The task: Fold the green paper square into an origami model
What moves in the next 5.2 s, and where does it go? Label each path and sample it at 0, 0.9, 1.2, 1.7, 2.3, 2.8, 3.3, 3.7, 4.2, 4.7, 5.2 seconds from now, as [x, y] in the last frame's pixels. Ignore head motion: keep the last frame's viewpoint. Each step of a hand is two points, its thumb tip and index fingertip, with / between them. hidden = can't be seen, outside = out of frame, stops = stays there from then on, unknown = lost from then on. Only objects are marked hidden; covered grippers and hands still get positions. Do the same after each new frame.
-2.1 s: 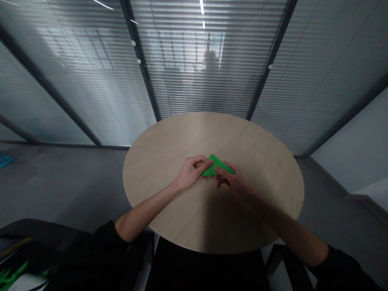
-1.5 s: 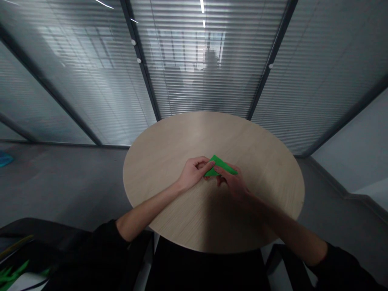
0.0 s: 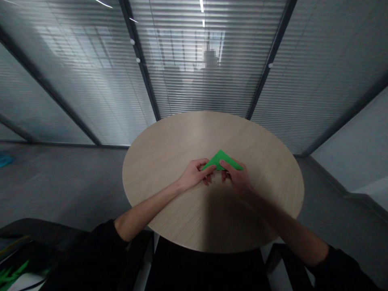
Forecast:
green origami paper: [221, 160] [218, 163] [222, 161] [229, 159] [222, 160] [222, 160] [219, 160] [213, 157] [211, 156] [216, 164] [216, 171]
left hand: [219, 166]/[213, 172] [216, 173]/[214, 176] [213, 170]/[212, 173] [205, 164]/[205, 166] [218, 166]/[214, 172] [217, 165]/[213, 171] [216, 166]/[210, 172] [210, 163]/[204, 168] [207, 161]/[201, 167] [213, 168]/[214, 158] [213, 167]/[212, 161]
right hand: [220, 160]/[223, 171] [218, 164]/[223, 175] [222, 161]/[226, 172] [228, 157]/[231, 168] [221, 161]/[226, 172] [215, 168]/[222, 180] [219, 168]/[223, 175] [225, 165]/[228, 169] [234, 157]/[236, 163] [216, 171]/[218, 175] [218, 167]/[217, 170]

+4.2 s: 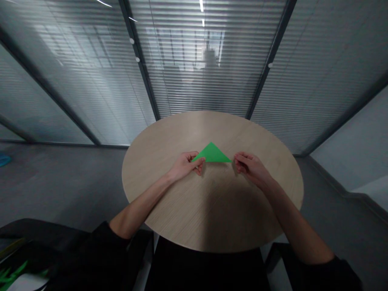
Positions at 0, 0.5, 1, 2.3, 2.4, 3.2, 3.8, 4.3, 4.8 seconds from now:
green origami paper: [212, 154] [217, 162] [216, 169] [216, 166] [216, 165] [216, 167] [216, 170] [223, 162] [223, 163]
left hand: [207, 160]/[201, 165] [214, 166]/[214, 156] [213, 166]/[212, 160] [213, 167]/[212, 157] [213, 166]/[211, 163] [206, 162]/[209, 161] [208, 159]/[212, 156] [218, 172]/[211, 159] [218, 170]/[215, 164]
right hand: [234, 155]/[236, 161] [217, 170]/[218, 174] [218, 166]/[217, 169] [219, 165]/[220, 163] [218, 164]/[220, 164] [227, 167]/[223, 162] [215, 172]/[212, 167] [222, 162]/[223, 158] [221, 162]/[218, 160]

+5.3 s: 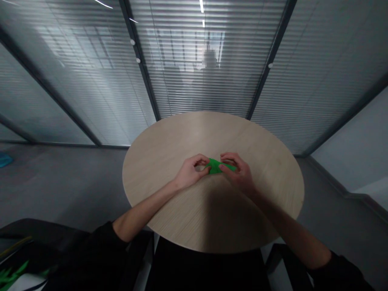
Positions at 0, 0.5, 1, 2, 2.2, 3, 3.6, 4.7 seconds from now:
left hand: [211, 168]/[210, 166] [215, 169]/[214, 165] [216, 168]/[213, 163] [212, 176]/[215, 165] [211, 178]/[216, 167] [215, 168]/[212, 165] [217, 164]/[214, 167] [217, 164]/[214, 169]
right hand: [220, 165]/[222, 161] [217, 168]/[218, 167] [218, 165]/[219, 169] [222, 172]/[217, 168] [223, 171]/[219, 169] [219, 165]/[221, 166] [218, 166]/[218, 168] [218, 166]/[218, 170]

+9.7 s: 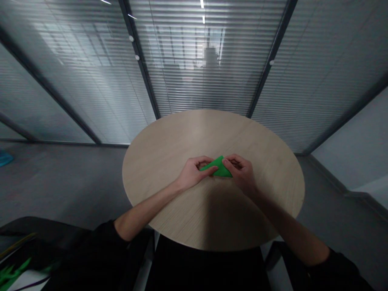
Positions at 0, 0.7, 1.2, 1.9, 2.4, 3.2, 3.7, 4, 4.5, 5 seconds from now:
green origami paper: [220, 167] [225, 163] [226, 163] [215, 173] [214, 174] [213, 169] [212, 166] [214, 165] [212, 164] [211, 163]
left hand: [219, 169]/[217, 166] [215, 162]/[213, 166] [213, 161]/[209, 167] [217, 165]/[216, 165] [216, 164]/[215, 167] [213, 160]/[211, 163] [210, 156]/[208, 159] [210, 157]/[208, 160] [208, 155]/[206, 158] [207, 154]/[205, 158]
right hand: [223, 160]/[223, 164] [229, 156]/[229, 159] [231, 156]/[231, 159] [219, 167]/[219, 170] [217, 167]/[217, 170] [213, 172]/[214, 171] [211, 171]/[212, 173] [209, 172]/[212, 176] [212, 167]/[211, 175] [217, 161]/[215, 169]

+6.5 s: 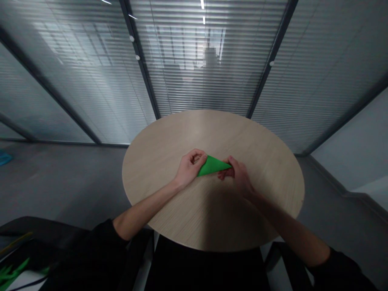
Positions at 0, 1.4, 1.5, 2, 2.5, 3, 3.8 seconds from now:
green origami paper: [212, 166] [212, 175] [213, 177] [216, 173] [218, 168] [219, 169] [223, 166]
left hand: [210, 156]/[206, 159] [214, 164]/[211, 167] [215, 165]/[212, 168] [219, 169]/[217, 170] [216, 178]/[216, 176] [221, 175]/[218, 176] [212, 170]/[209, 175]
right hand: [228, 155]/[220, 167] [214, 169]/[214, 174] [213, 169]/[214, 175] [216, 165]/[217, 172] [222, 162]/[224, 169] [220, 164]/[221, 170] [228, 158]/[231, 166]

